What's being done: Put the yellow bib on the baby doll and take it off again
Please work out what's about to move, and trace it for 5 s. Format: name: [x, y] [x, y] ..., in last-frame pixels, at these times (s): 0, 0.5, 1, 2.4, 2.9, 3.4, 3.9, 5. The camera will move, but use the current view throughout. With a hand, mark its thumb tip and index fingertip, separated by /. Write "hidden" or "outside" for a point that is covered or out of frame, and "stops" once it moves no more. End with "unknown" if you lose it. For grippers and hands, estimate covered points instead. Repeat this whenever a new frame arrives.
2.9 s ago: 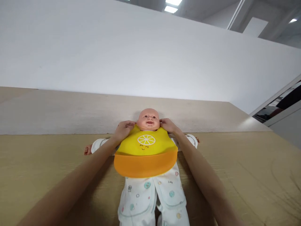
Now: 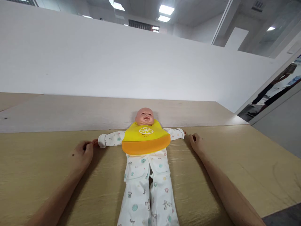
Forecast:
left hand: [92, 145]/[94, 145] [96, 139]/[95, 141] [90, 143]/[90, 145] [126, 167]/[120, 170] [126, 166]/[120, 170] [126, 167]/[121, 170] [123, 164]/[116, 170] [125, 181]/[124, 186]
right hand: [190, 135]/[191, 139] [184, 131]/[184, 136] [188, 133]/[188, 136] [165, 159]/[165, 160] [165, 159]/[166, 160] [166, 159]/[166, 160] [167, 158]/[166, 160] [170, 173]/[173, 178]

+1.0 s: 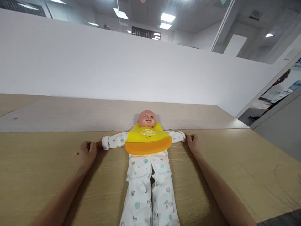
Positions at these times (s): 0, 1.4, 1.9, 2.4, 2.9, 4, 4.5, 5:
left hand: [95, 143]/[95, 145] [128, 166]/[123, 170] [128, 166]/[123, 170] [128, 167]/[124, 170] [126, 164]/[119, 169] [128, 179]/[127, 185] unknown
right hand: [189, 135]/[189, 138] [167, 159]/[166, 160] [167, 159]/[167, 161] [167, 159]/[167, 161] [168, 158]/[167, 160] [171, 173]/[174, 177] [175, 164]/[178, 169] [172, 122]/[171, 124]

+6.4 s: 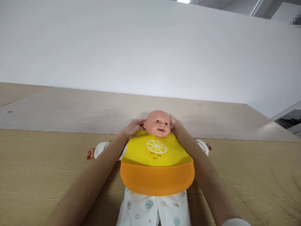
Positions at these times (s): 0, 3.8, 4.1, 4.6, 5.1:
baby doll in white pajamas: [157, 173] hidden hidden hidden outside
yellow bib with orange pocket: [157, 160] hidden hidden hidden outside

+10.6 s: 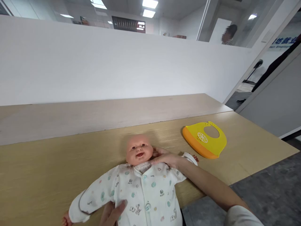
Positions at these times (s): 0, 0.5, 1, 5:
baby doll in white pajamas: [145, 195] [149, 198] [147, 189] [133, 132]
right hand: [151, 165]/[146, 152] [153, 163]/[150, 156] [155, 147]/[156, 135] [151, 128]/[150, 126]

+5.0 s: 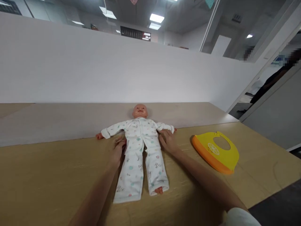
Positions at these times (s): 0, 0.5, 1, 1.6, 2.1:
left hand: [124, 141]/[123, 138] [122, 204]/[129, 190] [124, 205]/[127, 200] [131, 203]/[138, 195] [118, 172]/[119, 171]

